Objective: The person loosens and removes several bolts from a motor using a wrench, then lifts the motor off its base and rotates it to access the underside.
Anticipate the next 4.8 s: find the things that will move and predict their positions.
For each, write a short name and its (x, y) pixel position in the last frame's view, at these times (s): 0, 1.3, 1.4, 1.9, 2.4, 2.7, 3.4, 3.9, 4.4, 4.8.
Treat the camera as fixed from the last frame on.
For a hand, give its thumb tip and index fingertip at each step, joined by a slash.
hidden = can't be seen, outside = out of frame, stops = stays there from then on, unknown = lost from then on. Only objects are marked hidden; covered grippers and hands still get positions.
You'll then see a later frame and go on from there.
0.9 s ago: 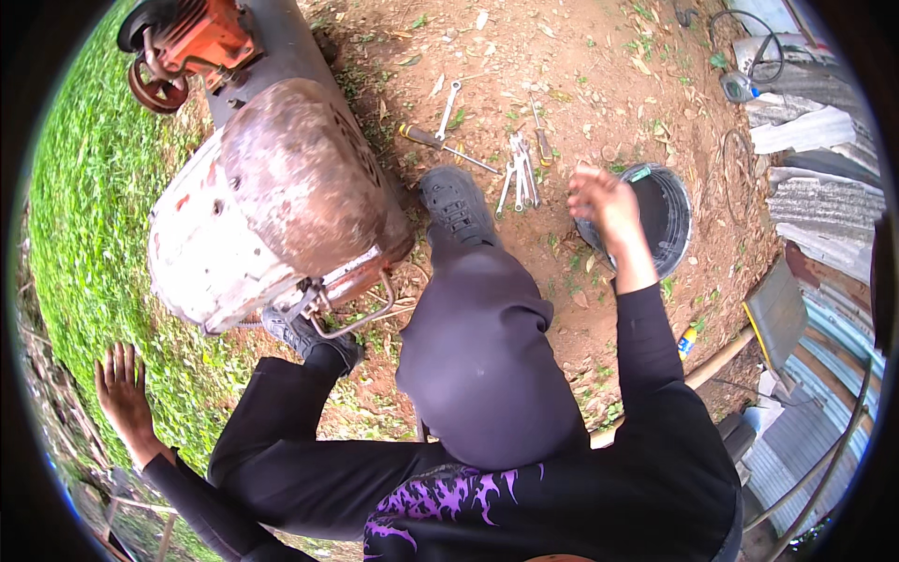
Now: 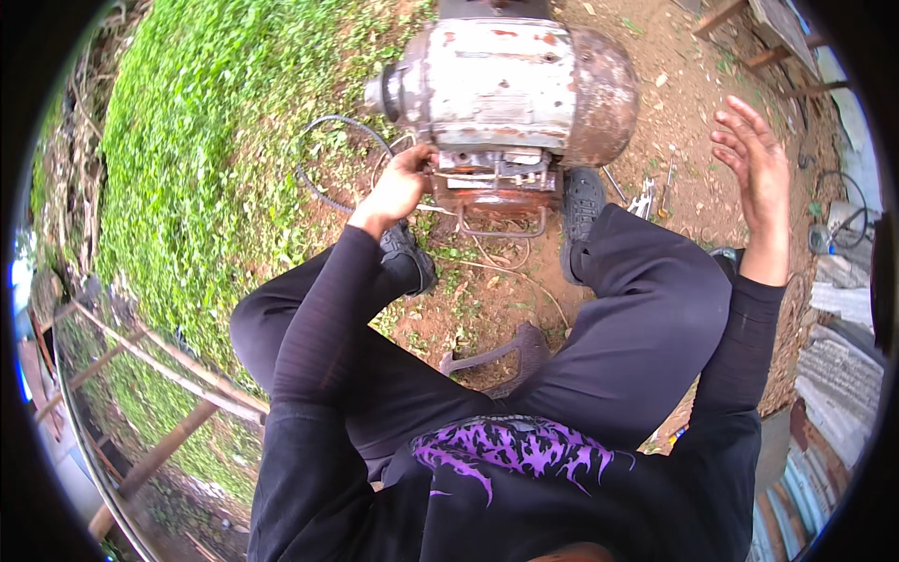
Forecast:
small metal bolt: hidden hidden hidden hidden hidden hidden (440, 139) (436, 142) (421, 151) hidden
left hand: (426, 188)/(440, 162) (461, 173)/(463, 135) (459, 184)/(466, 151) (435, 193)/(444, 178) (444, 183)/(456, 170) (440, 180)/(466, 166) (433, 147)/(440, 132) (434, 151)/(441, 147) (439, 157)/(444, 146) (447, 162)/(464, 151)
right hand: (733, 121)/(723, 102) (578, 233)/(561, 216) (569, 250)/(552, 234) (537, 254)/(527, 234) (517, 262)/(505, 233) (517, 264)/(505, 241) (518, 259)/(512, 229) (506, 258)/(495, 223) (514, 266)/(508, 234) (527, 265)/(519, 234)

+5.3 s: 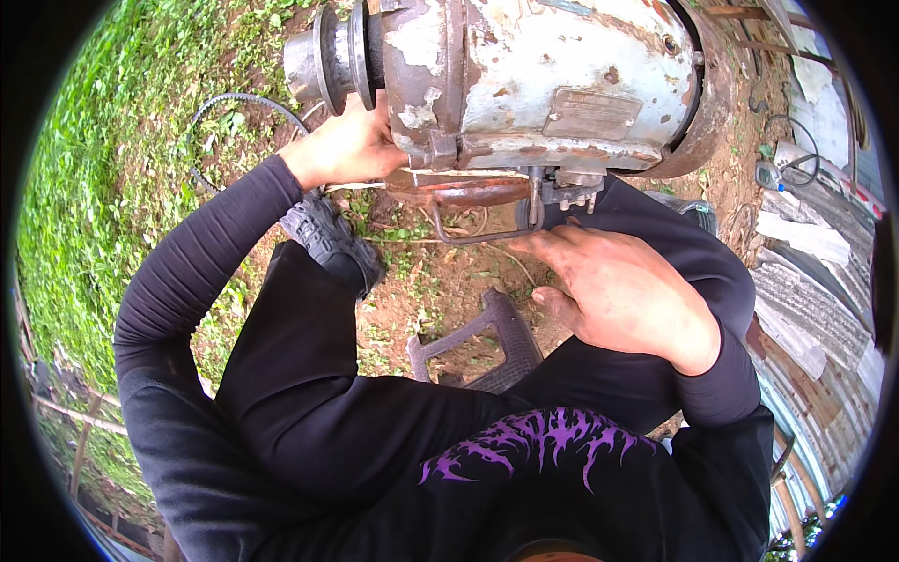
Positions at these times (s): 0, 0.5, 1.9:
left hand: (393, 150)/(406, 136) (403, 144)/(404, 133) (406, 142)/(394, 115)
right hand: (555, 292)/(536, 247) (672, 200)/(679, 189) (684, 161)/(687, 142)

